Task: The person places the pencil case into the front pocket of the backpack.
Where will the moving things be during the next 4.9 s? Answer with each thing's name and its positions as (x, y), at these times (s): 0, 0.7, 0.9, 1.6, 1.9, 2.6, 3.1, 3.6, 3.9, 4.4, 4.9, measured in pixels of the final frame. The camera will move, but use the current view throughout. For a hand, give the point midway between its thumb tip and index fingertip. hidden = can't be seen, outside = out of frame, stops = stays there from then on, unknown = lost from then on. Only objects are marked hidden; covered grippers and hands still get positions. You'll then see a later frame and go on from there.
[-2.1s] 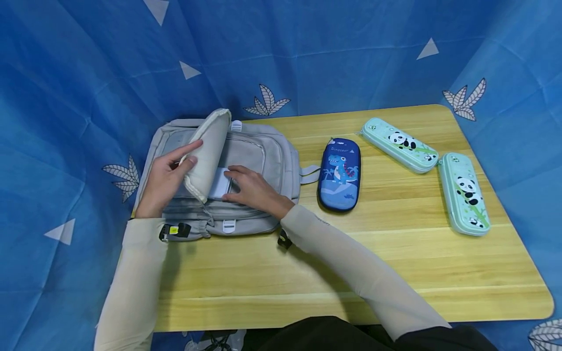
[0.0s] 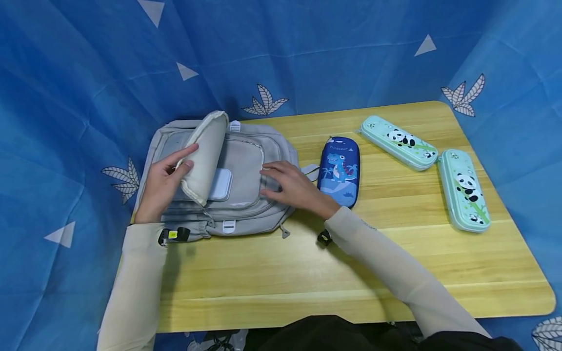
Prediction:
right hand: (263, 181) (284, 175) (290, 173) (303, 168) (313, 165) (327, 161) (341, 159) (354, 159) (361, 159) (375, 155) (391, 150)

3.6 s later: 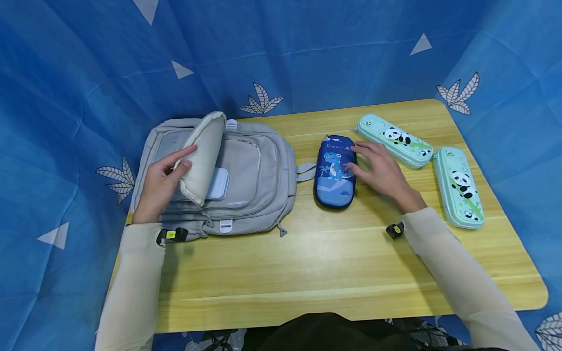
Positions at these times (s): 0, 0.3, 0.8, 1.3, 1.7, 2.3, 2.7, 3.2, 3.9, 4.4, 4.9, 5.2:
right hand: (351, 157) (358, 157) (372, 153) (387, 149) (393, 145) (398, 143) (401, 144) (401, 145) (402, 145) (403, 145) (402, 143) (399, 141)

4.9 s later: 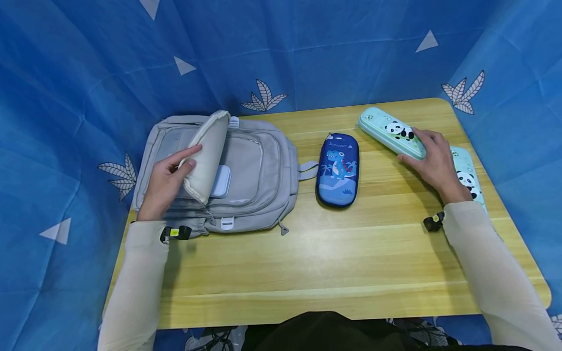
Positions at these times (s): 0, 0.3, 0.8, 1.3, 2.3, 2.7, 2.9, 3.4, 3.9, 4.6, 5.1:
mint green panda pencil case: (397, 135) (394, 132) (388, 129) (380, 129) (366, 131) (359, 132) (355, 132) (343, 134) (333, 136) (322, 138) (313, 139)
right hand: (406, 142) (403, 140) (398, 138) (391, 138) (378, 139) (372, 140) (368, 140) (358, 141) (348, 142) (336, 143) (328, 144)

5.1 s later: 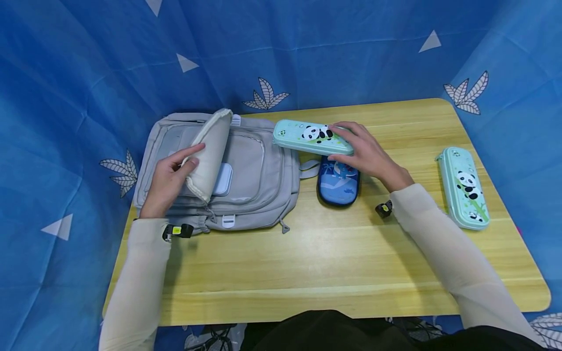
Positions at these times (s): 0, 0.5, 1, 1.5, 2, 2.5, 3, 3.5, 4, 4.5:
mint green panda pencil case: (315, 138) (306, 139) (299, 140) (293, 142) (286, 144) (280, 145) (273, 147) (267, 148) (260, 148) (256, 149)
right hand: (330, 143) (321, 144) (313, 145) (308, 146) (301, 148) (295, 149) (287, 150) (280, 150) (274, 150) (270, 151)

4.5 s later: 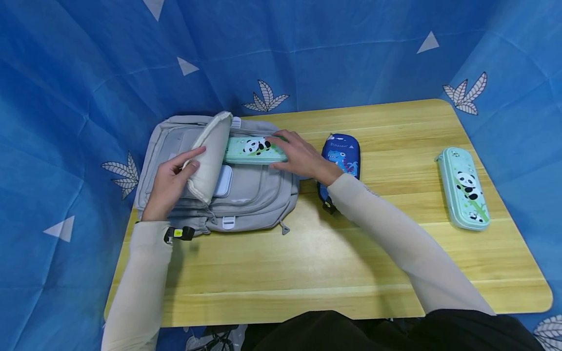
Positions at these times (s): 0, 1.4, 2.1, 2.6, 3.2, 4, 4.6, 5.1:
mint green panda pencil case: (256, 150) (256, 151) (255, 151) (249, 151) (242, 151) (237, 151) stops
right hand: (269, 152) (280, 153) (281, 152) (274, 152) (266, 152) (258, 151) (248, 153) (246, 154)

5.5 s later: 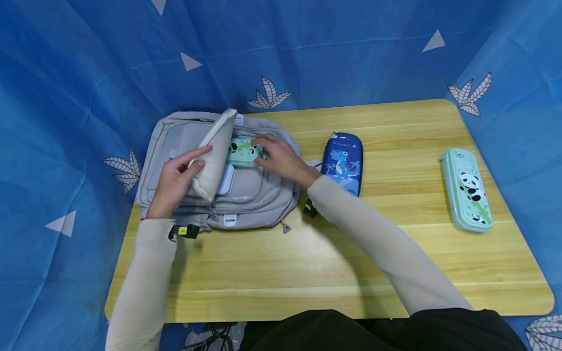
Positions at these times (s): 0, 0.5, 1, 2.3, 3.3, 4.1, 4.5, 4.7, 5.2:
right hand: (255, 152) (259, 152) (256, 152) (242, 151) (246, 156) (267, 153) (277, 153) (282, 155) (296, 157)

